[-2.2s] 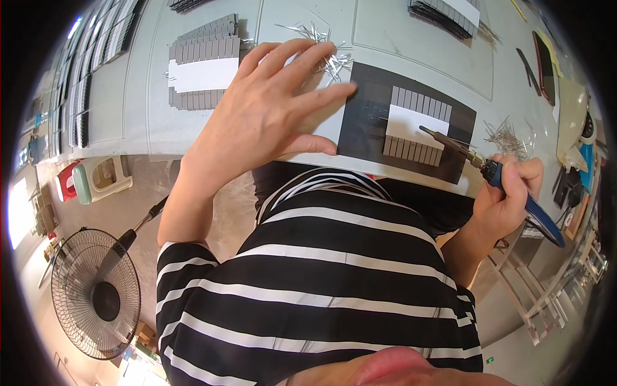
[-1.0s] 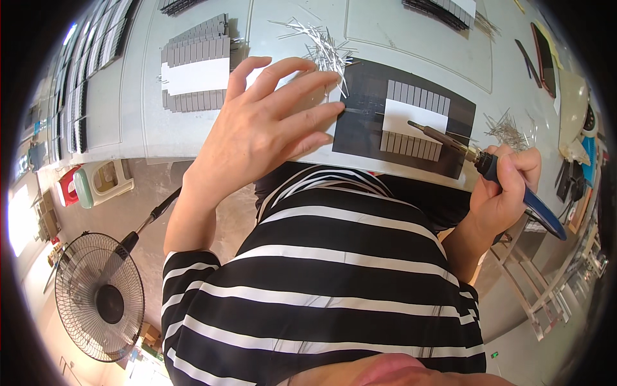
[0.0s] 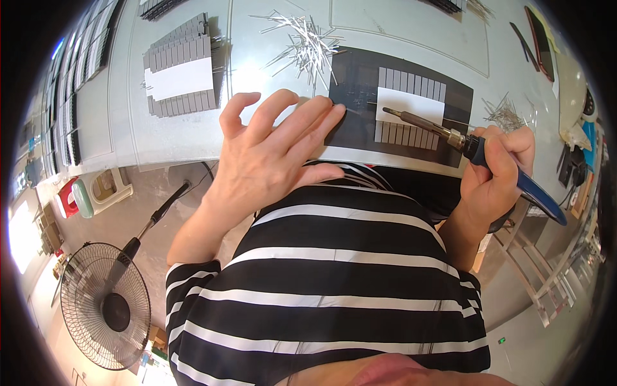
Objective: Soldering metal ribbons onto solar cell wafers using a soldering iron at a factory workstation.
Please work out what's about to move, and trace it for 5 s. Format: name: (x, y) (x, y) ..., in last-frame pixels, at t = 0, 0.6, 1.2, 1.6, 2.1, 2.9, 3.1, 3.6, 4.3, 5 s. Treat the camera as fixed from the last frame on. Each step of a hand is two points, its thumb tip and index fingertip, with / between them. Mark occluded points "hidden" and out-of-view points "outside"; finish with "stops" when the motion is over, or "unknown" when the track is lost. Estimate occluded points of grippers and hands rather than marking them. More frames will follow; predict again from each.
blue-handled soldering iron: (474, 149) (472, 147) (453, 136) (451, 136) (451, 136) (448, 127) (489, 147) (507, 171) (517, 185) (516, 188)
gray solar cell string with white tape: (410, 109) (410, 109) (410, 109) (410, 109) (410, 109) (410, 109) (410, 109) (404, 109) (404, 132) outside
left hand: (338, 174)/(336, 111) (349, 169)/(342, 104) (351, 168)/(344, 105) unknown
right hand: (487, 135)/(499, 155) (484, 133)/(496, 151) (459, 123)/(478, 142) (457, 123)/(476, 142) (457, 120)/(475, 139) (453, 112)/(472, 135) (502, 131)/(508, 150) (502, 167)/(528, 157) (535, 182)/(530, 194) (532, 186)/(527, 195)

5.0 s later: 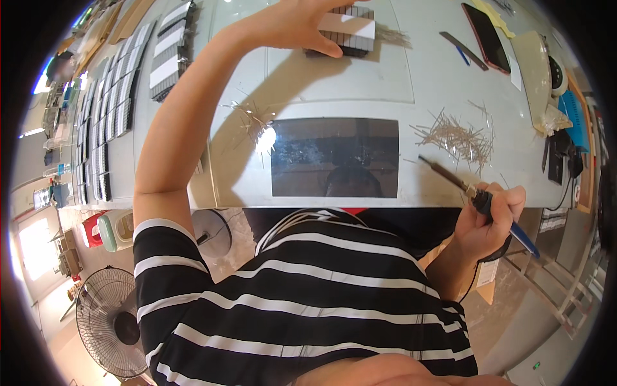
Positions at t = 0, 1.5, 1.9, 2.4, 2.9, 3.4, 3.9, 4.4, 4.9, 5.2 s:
blue-handled soldering iron: (483, 201) (453, 145) (420, 134) (433, 148) (453, 175) (445, 182) (433, 175) (442, 174) stops
gray solar cell string with white tape: hidden (315, 161) (329, 155) stops
left hand: (335, 52)/outside (312, 200)/(336, 156) (327, 193)/(345, 155) (329, 190)/(346, 155) (333, 191)/(345, 157) (337, 191)/(344, 154) (337, 191)/(344, 156) (336, 191)/(343, 155) (332, 190)/(341, 153) (330, 190)/(341, 152)
right hand: (499, 193)/(499, 205) (421, 151)/(434, 138) (388, 150)/(398, 132) (407, 171)/(446, 127) (449, 173)/(468, 167) (449, 172)/(465, 183) (433, 165)/(451, 178) (447, 163)/(459, 173) stops

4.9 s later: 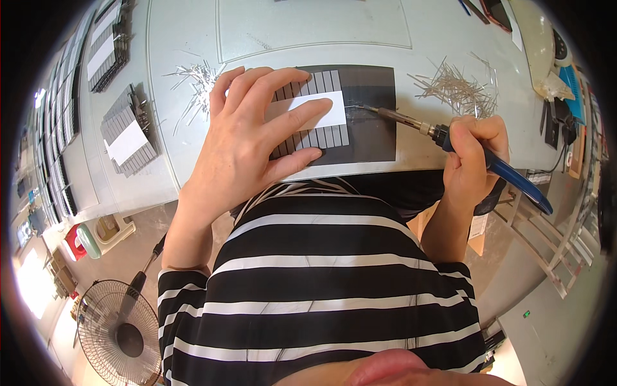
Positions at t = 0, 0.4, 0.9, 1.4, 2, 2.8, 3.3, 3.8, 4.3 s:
blue-handled soldering iron: (445, 137) (445, 136) (444, 137) (439, 134) (433, 134) (460, 136) (427, 135) (399, 126) (385, 124)
left hand: (314, 154)/(322, 109) (312, 155)/(322, 108) (312, 151)/(326, 108) (311, 150)/(325, 109) (312, 150)/(328, 110) (232, 148)/(233, 115) (265, 165)/(253, 119) (283, 166)/(267, 119) (284, 170)/(271, 122)
right hand: (454, 127)/(466, 139) (452, 126)/(465, 138) (450, 125)/(467, 138) (444, 124)/(462, 140) (437, 121)/(459, 141) (471, 120)/(479, 140) (440, 115)/(453, 135) (400, 107)/(430, 120) (388, 105)/(412, 122)

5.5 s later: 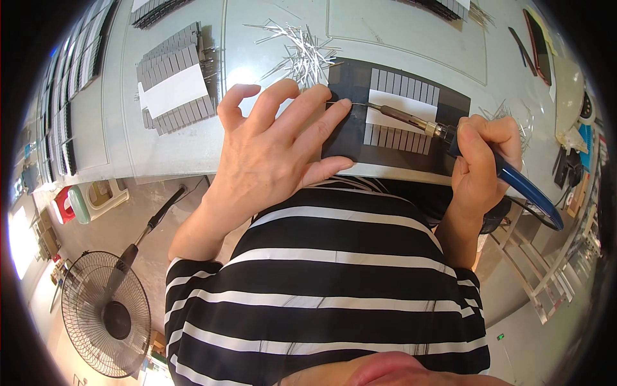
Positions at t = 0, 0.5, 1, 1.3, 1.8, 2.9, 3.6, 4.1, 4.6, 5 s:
blue-handled soldering iron: (453, 138) (449, 135) (444, 135) (440, 135) (437, 125) (507, 175) (514, 190) (515, 120) (497, 112) (493, 116)
gray solar cell string with white tape: (401, 112) (401, 112) (401, 112) (401, 112) (401, 112) (386, 142) outside outside stops
thin silver metal ribbon: (351, 102) (350, 102) (350, 102) (333, 100) stops
small bunch of metal ribbons: hidden hidden hidden hidden hidden hidden hidden (481, 113) (450, 122) (450, 120)

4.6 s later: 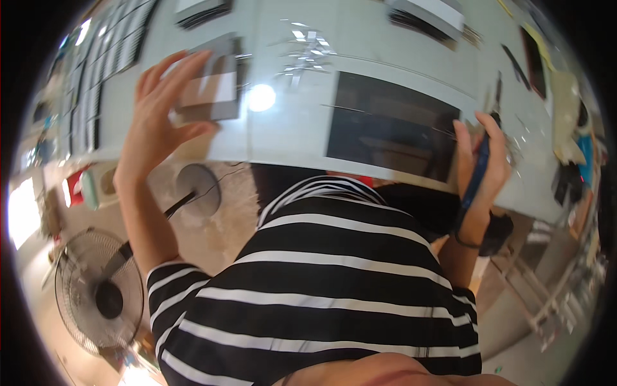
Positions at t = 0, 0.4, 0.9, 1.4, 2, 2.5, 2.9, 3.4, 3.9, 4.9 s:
blue-handled soldering iron: (492, 125) (487, 128) (480, 128) (499, 131) (501, 141) (510, 156) (522, 166) (520, 164) (491, 158) (457, 159)
gray solar cell string with white tape: (429, 10) (429, 10) (429, 10) (429, 10) (422, 4) (420, 20) (407, 123) (412, 129) stops
thin silver metal ribbon: (342, 108) (342, 108) (342, 108) (342, 108) (342, 108) (342, 108) (347, 112) (353, 116) (358, 120) (364, 120)
small bunch of metal ribbons: (446, 133) (445, 131) (446, 130) (462, 125) stops
left hand: (196, 130)/(202, 57) (206, 125)/(212, 52) (208, 129)/(214, 54) (257, 81)/outside (408, 28)/outside (409, 57)/(461, 6) (378, 148)/(446, 105) (369, 155)/(406, 98) (348, 170)/(345, 119) (353, 178)/(354, 119)
right hand: (457, 123)/(476, 113) (457, 128)/(475, 117) (451, 129)/(469, 119) (475, 125)/(485, 118) (477, 132)/(492, 126) (489, 153)/(499, 146) (505, 166)/(516, 157) (510, 182)/(526, 153) (507, 163)/(502, 144) (456, 150)/(476, 165)

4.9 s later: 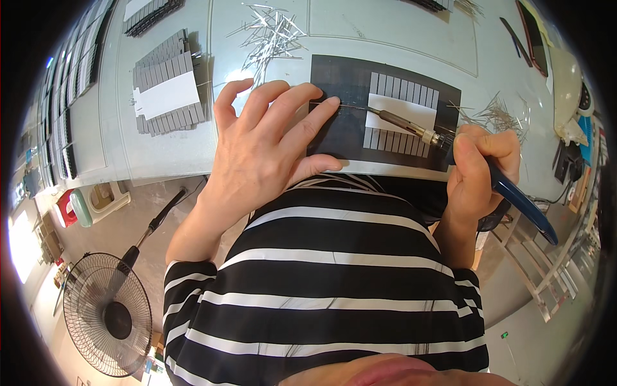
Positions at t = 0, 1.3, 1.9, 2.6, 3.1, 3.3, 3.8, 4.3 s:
blue-handled soldering iron: (453, 148) (437, 139) (464, 141) (500, 171) (502, 176) (513, 189) (505, 184) (515, 151)
gray solar cell string with white tape: (401, 116) (401, 116) (401, 116) (397, 124) (380, 148) (383, 110) outside outside
left hand: (337, 169)/(333, 105) (338, 168)/(331, 93) (331, 158)/(322, 81) (373, 163)/(419, 84) (355, 180)/(417, 120) (352, 147)/(435, 80) unknown
right hand: (452, 138)/(475, 154) (438, 125)/(459, 139) (468, 124)/(488, 144) (502, 165)/(519, 162) (500, 163)/(523, 167) (514, 175)/(532, 181) (518, 179)/(514, 190) (521, 177)/(526, 139)

